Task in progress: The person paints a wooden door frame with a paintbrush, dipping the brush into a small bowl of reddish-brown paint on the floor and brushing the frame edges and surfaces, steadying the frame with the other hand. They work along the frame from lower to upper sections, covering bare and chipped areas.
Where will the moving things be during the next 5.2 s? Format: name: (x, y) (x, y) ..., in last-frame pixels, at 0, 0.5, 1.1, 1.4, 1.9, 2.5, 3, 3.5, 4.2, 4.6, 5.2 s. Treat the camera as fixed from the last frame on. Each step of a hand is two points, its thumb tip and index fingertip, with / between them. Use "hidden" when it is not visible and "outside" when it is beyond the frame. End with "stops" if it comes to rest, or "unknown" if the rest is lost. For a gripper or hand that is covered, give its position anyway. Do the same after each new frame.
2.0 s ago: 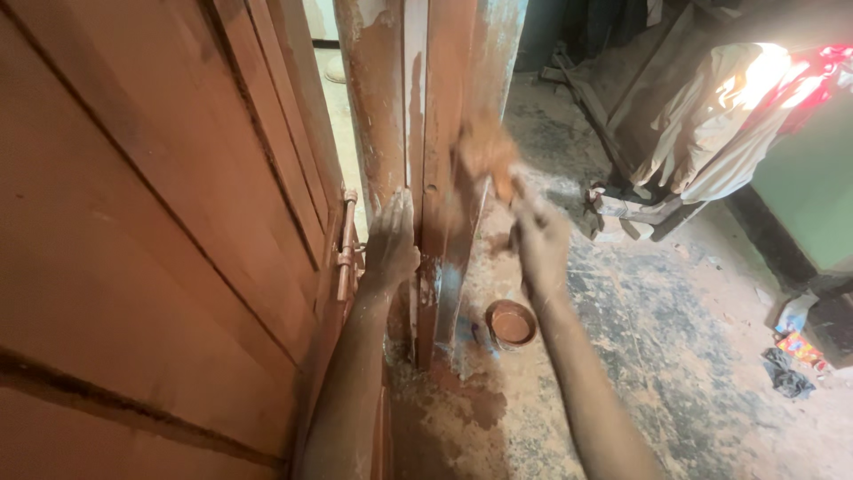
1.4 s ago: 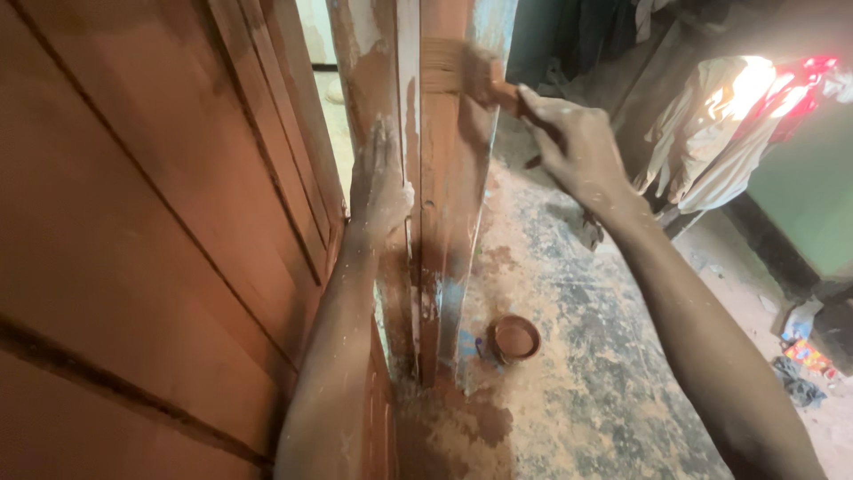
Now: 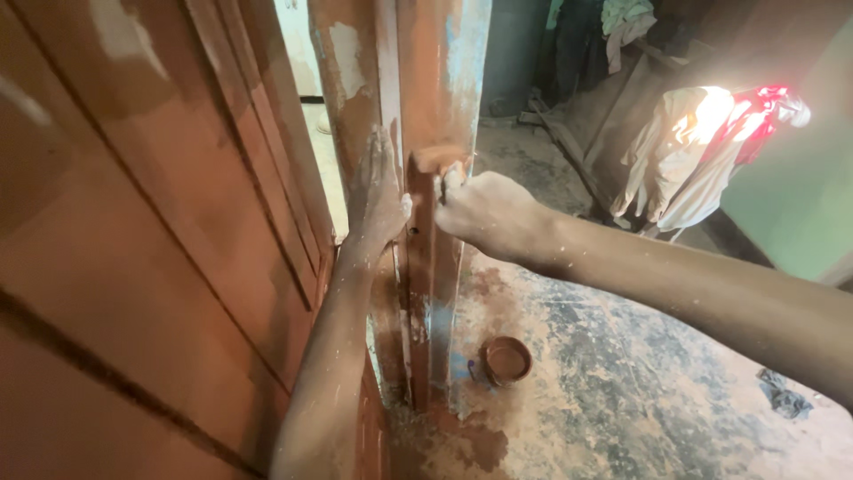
wooden-handled paintbrush: (443, 161) (435, 146) (427, 127) (422, 118) (423, 298) (440, 244) (503, 268) (405, 269) (437, 224) (428, 295) (430, 248)
left hand: (408, 195)/(379, 129) (415, 173)/(384, 106) (400, 188)/(381, 125) (397, 234)/(380, 184) (384, 275)/(367, 232) (394, 272)/(379, 232) (399, 272)/(379, 230) (383, 294)/(363, 254) (392, 281)/(380, 244) (388, 287)/(388, 248) (388, 276)/(390, 245)
right hand: (461, 212)/(466, 210) (484, 36)/(479, 37) (431, 74)/(431, 63) (444, 173)/(431, 151) (456, 336)/(428, 316) (465, 281)/(461, 266) (519, 301)/(524, 286) (415, 312)/(420, 289) (473, 303)/(443, 263) (436, 347)/(427, 311) (464, 320)/(432, 280)

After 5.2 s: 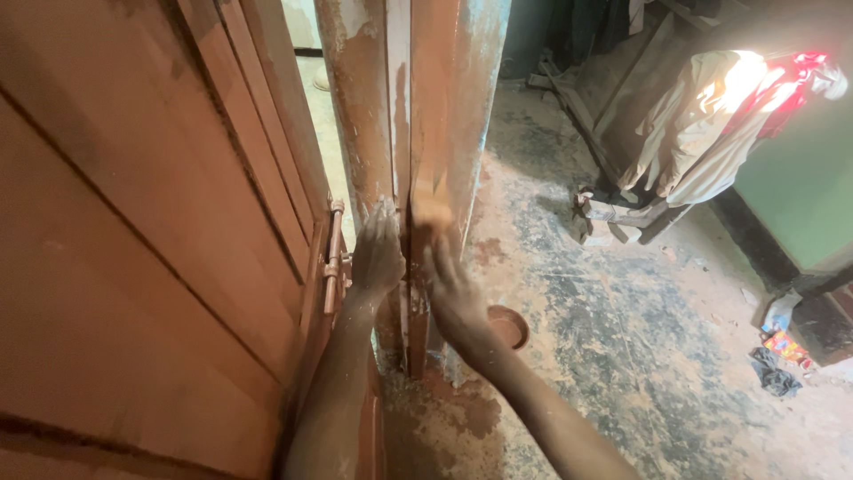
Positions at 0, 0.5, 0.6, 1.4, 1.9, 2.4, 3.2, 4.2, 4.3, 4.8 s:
wooden-handled paintbrush: (433, 216) (432, 219) (441, 187) (434, 229) (449, 160) (441, 234) (445, 200) (457, 185) (457, 183) (438, 258)
left hand: (388, 244)/(391, 211) (385, 246)/(387, 212) (385, 246)/(386, 215) (397, 211)/(402, 172) (411, 225)/(411, 188) (403, 251)/(403, 205) (390, 241)/(393, 203) (397, 257)/(403, 209) (398, 255)/(403, 205) (396, 247)/(406, 205)
right hand: (466, 293)/(434, 250) (460, 272)/(434, 232) (455, 232)/(442, 205) (457, 281)/(432, 242) (465, 209)/(448, 193) (450, 270)/(444, 271) (461, 230)/(459, 236) (467, 232)/(467, 240) (468, 236)/(471, 248) (441, 287)/(440, 292)

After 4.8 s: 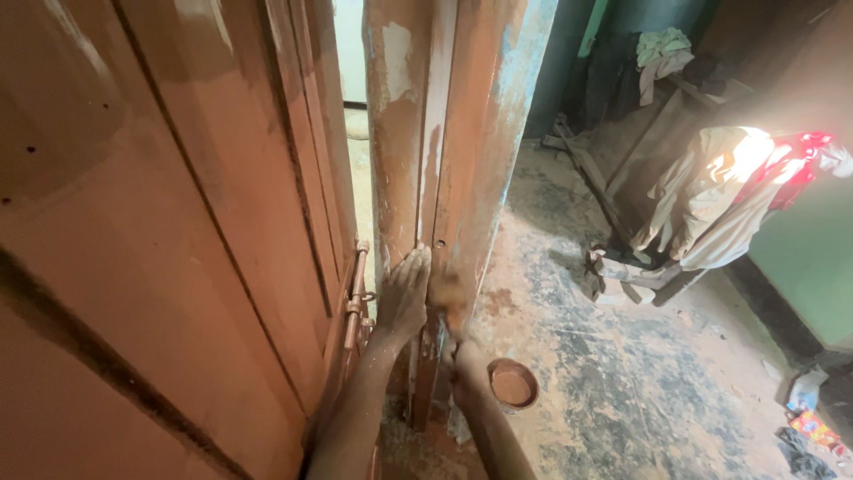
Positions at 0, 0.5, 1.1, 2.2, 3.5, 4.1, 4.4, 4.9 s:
wooden-handled paintbrush: (452, 304) (493, 257) (503, 245) (483, 222) (458, 185) (425, 272) (446, 195) (429, 307)
left hand: (412, 290)/(425, 251) (411, 282)/(414, 240) (420, 273)/(419, 234) (424, 293)/(416, 246) (421, 267)/(404, 237) (406, 256)/(396, 226) (406, 258)/(397, 228) (417, 252)/(407, 220)
right hand: (453, 333)/(451, 338) (496, 311)/(494, 293) (528, 292)/(526, 269) (500, 271)/(490, 250) (454, 251)/(447, 227) (432, 281)/(420, 275) (446, 260)/(434, 268) (427, 329)/(424, 322)

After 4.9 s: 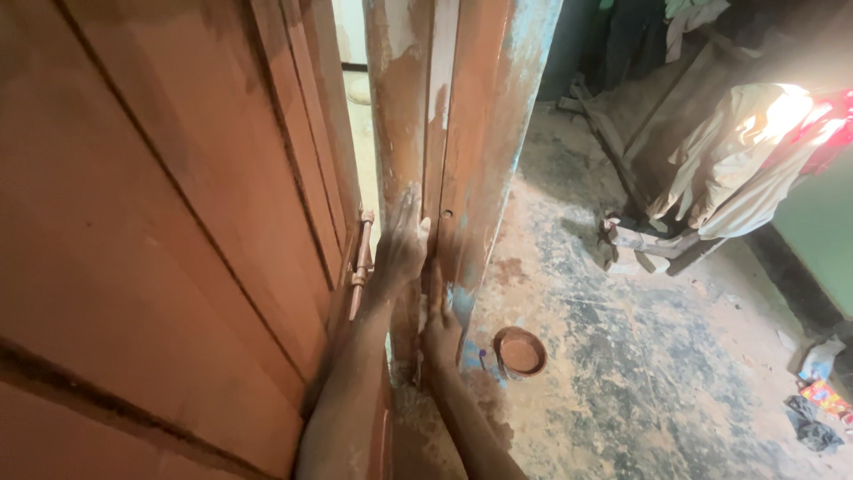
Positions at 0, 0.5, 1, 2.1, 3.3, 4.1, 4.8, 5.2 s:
wooden-handled paintbrush: (437, 277) (442, 82) (434, 285) (462, 269) (521, 216) (476, 222) (455, 314) (475, 219)
left hand: (424, 222)/(414, 188) (410, 231)/(396, 202) (407, 231)/(389, 203) (426, 283)/(415, 243) (433, 244)/(420, 205) (417, 265)/(403, 232) (432, 268)/(418, 230) (424, 260)/(411, 226)
right hand: (435, 299)/(432, 293) (428, 156)/(454, 127) (429, 308)/(421, 302) (457, 314)/(463, 286) (546, 256)/(535, 256) (495, 260)/(487, 246) (458, 351)/(462, 328) (482, 270)/(483, 250)

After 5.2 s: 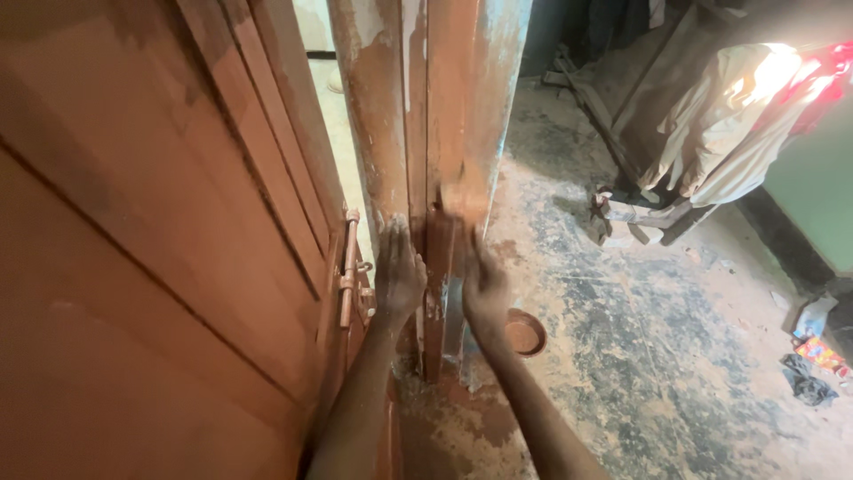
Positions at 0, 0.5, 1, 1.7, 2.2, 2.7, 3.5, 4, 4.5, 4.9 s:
wooden-handled paintbrush: (465, 207) (463, 235) (465, 224) (458, 287) (454, 261) (468, 257) (469, 235) (480, 229) (468, 259) (473, 221)
left hand: (416, 252)/(400, 219) (432, 235)/(407, 200) (420, 230)/(402, 198) (426, 258)/(414, 233) (429, 264)/(404, 234) (446, 253)/(424, 222) (447, 223)/(423, 194) (447, 199)/(412, 174) (437, 201)/(427, 176) (435, 205)/(428, 180)
right hand: (475, 259)/(475, 238) (469, 280)/(468, 285) (468, 269)/(466, 251) (462, 317)/(454, 312) (454, 287)/(446, 284) (475, 291)/(466, 294) (484, 277)/(474, 277) (489, 269)/(492, 251) (480, 293)/(472, 286) (485, 264)/(486, 244)

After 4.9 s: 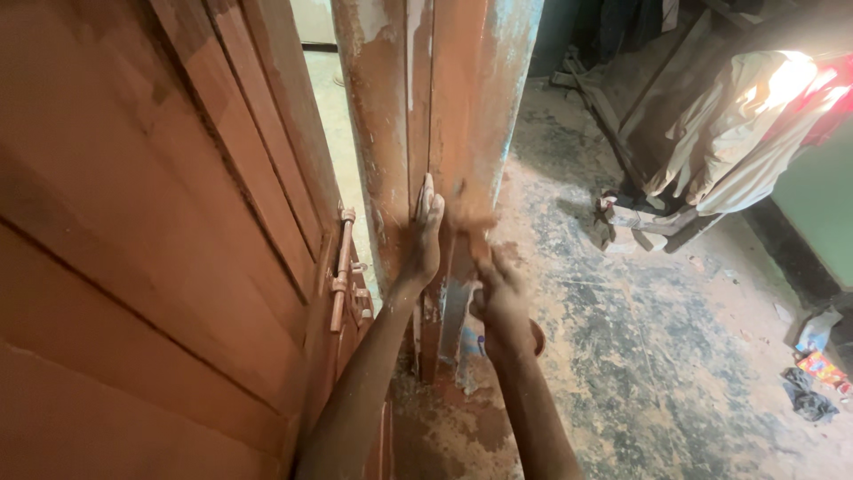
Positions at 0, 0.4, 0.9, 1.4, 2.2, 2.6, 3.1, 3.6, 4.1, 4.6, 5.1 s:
wooden-handled paintbrush: (473, 224) (468, 244) (441, 280) (474, 176) (475, 183) (463, 261) (469, 229) (449, 292) (471, 180) (451, 302) (481, 153)
left hand: (435, 207)/(429, 180) (424, 204)/(425, 181) (417, 191)/(411, 177) (420, 212)/(420, 190) unknown
right hand: (484, 269)/(486, 248) (479, 291)/(482, 269) (447, 313)/(449, 297) (492, 251)/(491, 220) (492, 248)/(490, 223) (477, 303)/(472, 292) (478, 287)/(485, 271) (450, 325)/(446, 313) (485, 244)/(485, 219) (454, 325)/(448, 329) (500, 232)/(495, 205)

